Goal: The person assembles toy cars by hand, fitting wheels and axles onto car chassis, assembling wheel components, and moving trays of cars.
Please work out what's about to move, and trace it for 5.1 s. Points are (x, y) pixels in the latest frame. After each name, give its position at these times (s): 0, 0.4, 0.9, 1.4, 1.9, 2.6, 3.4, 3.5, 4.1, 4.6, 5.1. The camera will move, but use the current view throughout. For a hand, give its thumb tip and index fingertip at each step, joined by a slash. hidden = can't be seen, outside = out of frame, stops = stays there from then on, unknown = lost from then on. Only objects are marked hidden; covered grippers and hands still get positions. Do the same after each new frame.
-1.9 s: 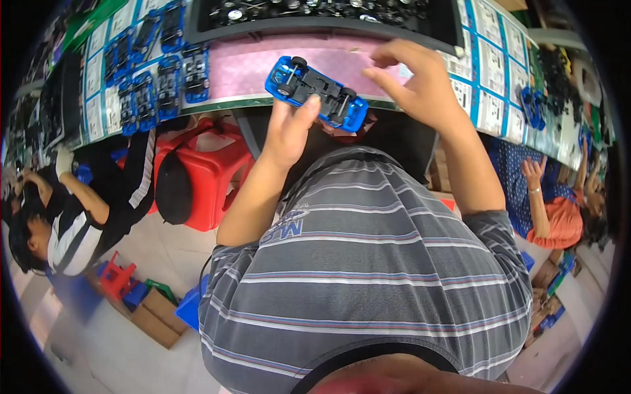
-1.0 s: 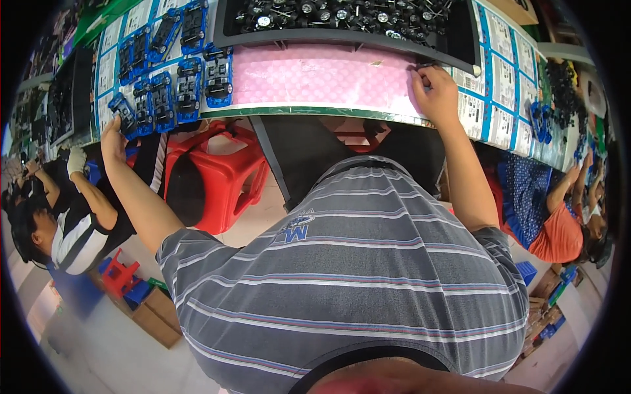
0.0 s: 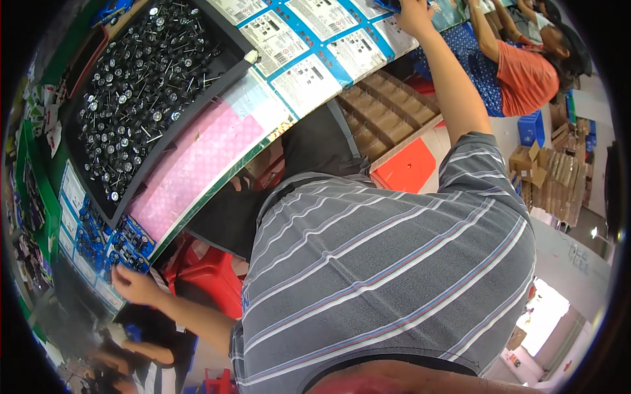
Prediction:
blue toy car chassis: (392, 4) (226, 167) (200, 197) (191, 186) (186, 201) (189, 206) (166, 259) (160, 276) (93, 285) (95, 258) hidden
axle with black wheels: hidden hidden hidden (214, 166) (215, 175) (220, 179) (203, 230) (195, 249) hidden hidden hidden
axle with black wheels: hidden hidden hidden hidden hidden (188, 103) (172, 243) (163, 261) hidden hidden hidden
left hand: (119, 266)/(114, 266) (245, 170)/(225, 134) (214, 186)/(207, 170) (205, 175)/(200, 156) (203, 190)/(197, 163) (211, 193)/(201, 169) (189, 245)/(173, 221) (173, 264)/(163, 245) (90, 284)/(92, 280) (90, 258)/(94, 258) (113, 290)/(108, 288)
right hand: (397, 15)/outside (285, 158)/(240, 103) (191, 54)/(188, 50) (227, 182)/(203, 153) (205, 61)/(193, 53) (184, 97)/(170, 90) (207, 128)/(199, 124) (236, 106)/(231, 103) (255, 93)/(252, 88) (257, 92)/(254, 87) (316, 89)/(313, 81)

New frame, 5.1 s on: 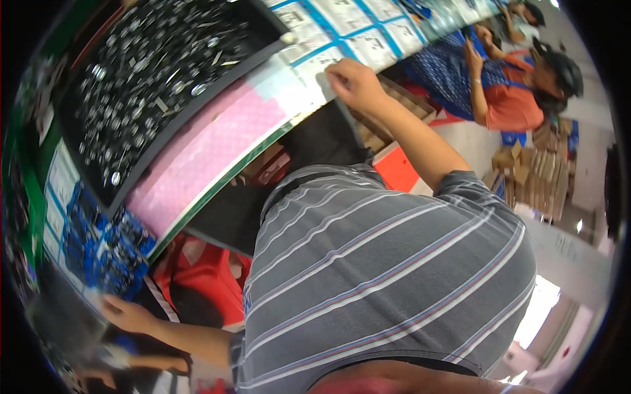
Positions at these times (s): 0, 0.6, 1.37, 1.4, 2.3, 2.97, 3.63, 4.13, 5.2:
blue toy car chassis: (414, 8) (415, 5) (258, 178) (256, 180) (238, 157) (228, 179) (213, 178) (162, 263) hidden
axle with black wheels: hidden hidden hidden hidden (258, 141) (248, 155) (222, 201) (204, 235) hidden
axle with black wheels: hidden hidden hidden hidden hidden hidden (207, 176) (155, 241) hidden
left hand: (106, 294)/(99, 292) (199, 191)/(198, 183) (258, 166)/(247, 147) (258, 168)/(246, 149) (230, 151)/(230, 136) (229, 169)/(227, 150) (243, 163)/(233, 151) (175, 247)/(160, 232) (84, 275)/(85, 277)
right hand: (335, 80)/(332, 72) (406, 6)/outside (242, 24)/(239, 20) (242, 21)/(239, 18) (272, 164)/(255, 125) (221, 23)/(216, 18) (218, 198)/(189, 162) (239, 123)/(233, 108) (267, 100)/(262, 95)

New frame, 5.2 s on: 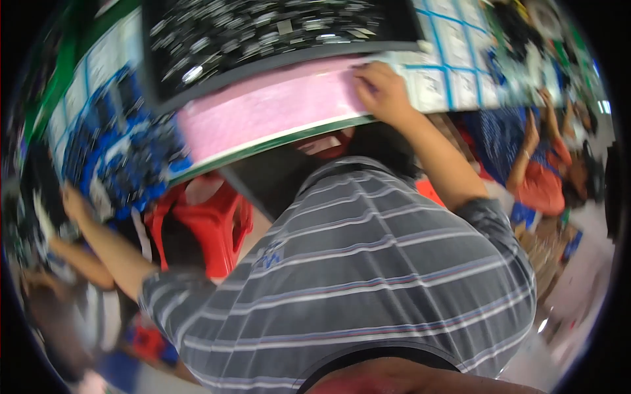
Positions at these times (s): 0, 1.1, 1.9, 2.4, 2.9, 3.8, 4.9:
blue toy car chassis: (495, 67) (284, 111) (297, 108) (287, 112) (280, 113) (296, 110) (284, 124)
axle with black wheels: hidden hidden (351, 112) (335, 116) hidden hidden (329, 133)
axle with black wheels: hidden hidden hidden hidden (302, 130) (300, 135) (275, 148)
axle with black wheels: hidden hidden hidden hidden (319, 85) (333, 80) (333, 80)
left hand: (68, 184)/(67, 186) (335, 119)/(319, 92) (335, 121)/(329, 108) (326, 128)/(318, 109) (332, 128)/(316, 113) (330, 134)/(320, 115) (319, 150)/(302, 116)
right hand: (360, 81)/(358, 75) (389, 31)/(387, 11) (357, 132)/(361, 114) (358, 16)/(356, 5) (317, 146)/(309, 134) (310, 152)/(302, 117) (338, 153)/(325, 115)

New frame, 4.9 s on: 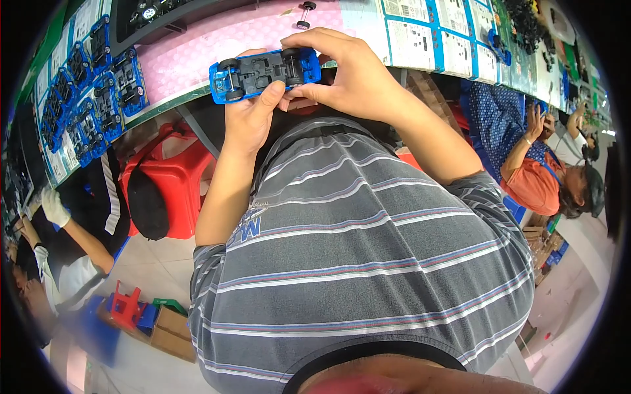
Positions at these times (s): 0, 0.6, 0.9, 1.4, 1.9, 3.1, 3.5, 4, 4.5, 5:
blue toy car chassis: (264, 75) (250, 85) (241, 91) (91, 170) (66, 154) hidden hidden hidden hidden hidden
blue toy car chassis: (499, 47) (499, 47) (499, 47) (499, 47) (499, 47) (492, 56) (346, 47) (283, 59) (286, 54) (274, 72)
axle with black wheels: (293, 67) (276, 76) (266, 82) (103, 151) hidden hidden hidden hidden hidden hidden
axle with black wheels: (232, 80) (217, 95) (208, 101) (80, 186) hidden hidden hidden hidden hidden hidden
axle with black wheels: (306, 15) (306, 15) (306, 15) (306, 17) (324, 25) hidden (380, 54) (310, 61) (314, 55) (289, 72)
left hand: (279, 83)/(269, 51) (265, 91)/(253, 60) (254, 96)/(239, 67) (83, 186)/(81, 165) (52, 168)/(51, 169) (138, 107)/(135, 109) (347, 46)/(343, 26) (285, 60)/(286, 53) (288, 56)/(291, 50) (303, 71)/(302, 66)
right hand: (302, 91)/(288, 45) (286, 101)/(270, 54) (281, 102)/(265, 55) (301, 34)/(303, 12) (319, 40)/(328, 10) (487, 64)/(500, 55) (369, 79)/(381, 31) outside outside (263, 58)/(267, 39)

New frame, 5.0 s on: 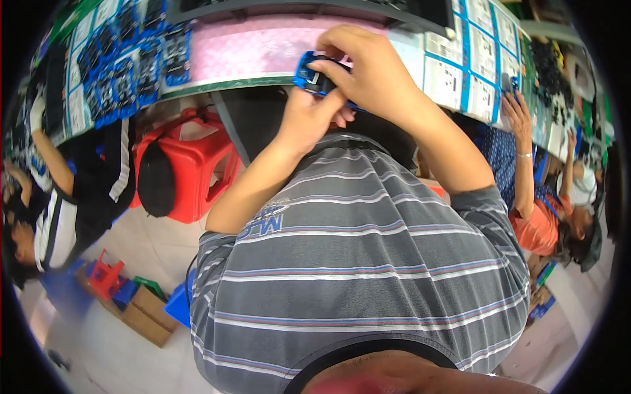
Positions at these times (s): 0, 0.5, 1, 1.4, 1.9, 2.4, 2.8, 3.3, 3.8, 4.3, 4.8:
blue toy car chassis: (327, 81) (284, 90) (91, 169) (84, 122) (87, 111) (86, 108) hidden hidden hidden hidden hidden
axle with black wheels: (340, 85) (318, 95) (116, 160) hidden hidden hidden hidden hidden hidden hidden hidden
axle with black wheels: (317, 73) (270, 80) (87, 172) hidden hidden hidden hidden hidden hidden hidden hidden
left hand: (349, 87)/(348, 82) (296, 89)/(279, 74) (91, 169)/(91, 164) (71, 117)/(75, 116) (80, 97)/(84, 96) (79, 102)/(81, 105) (138, 121)/(136, 116) (236, 79)/(236, 76) (324, 73)/(326, 69) (328, 73)/(330, 69) (426, 99)/(433, 81)
right hand: (320, 66)/(327, 49) (327, 56)/(332, 43) (372, 58)/(373, 57) (374, 59)/(373, 56) (375, 60)/(376, 59) (369, 58)/(369, 55) (343, 66)/(345, 57) (483, 55)/(487, 52) outside (459, 47)/(465, 40) (513, 94)/(523, 88)

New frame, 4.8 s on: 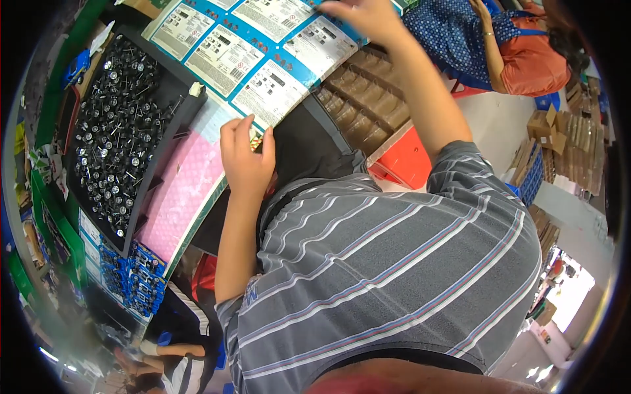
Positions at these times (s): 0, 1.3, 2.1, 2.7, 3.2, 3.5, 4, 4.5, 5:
blue toy car chassis: hidden (269, 83) (261, 100) (269, 95) (217, 174) (169, 266) (133, 320) hidden hidden
axle with black wheels: hidden (282, 68) (284, 75) (285, 80) (238, 161) (180, 246) hidden hidden hidden
axle with black wheels: hidden hidden (243, 109) (256, 108) (204, 177) (163, 269) hidden hidden hidden
left hand: (269, 131)/(254, 116) (274, 101)/(252, 82) (272, 114)/(247, 98) (271, 118)/(247, 98) (230, 174)/(222, 157) (176, 263)/(165, 253) (134, 322)/(134, 318) (124, 296)/(124, 294) (136, 306)/(136, 305)
right hand: (327, 2)/outside (295, 74)/(274, 52) (265, 115)/(258, 110) (298, 92)/(273, 69) (252, 184)/(224, 148) (229, 135)/(218, 124) (227, 116)/(222, 109) (229, 119)/(223, 111) (224, 128)/(216, 119)

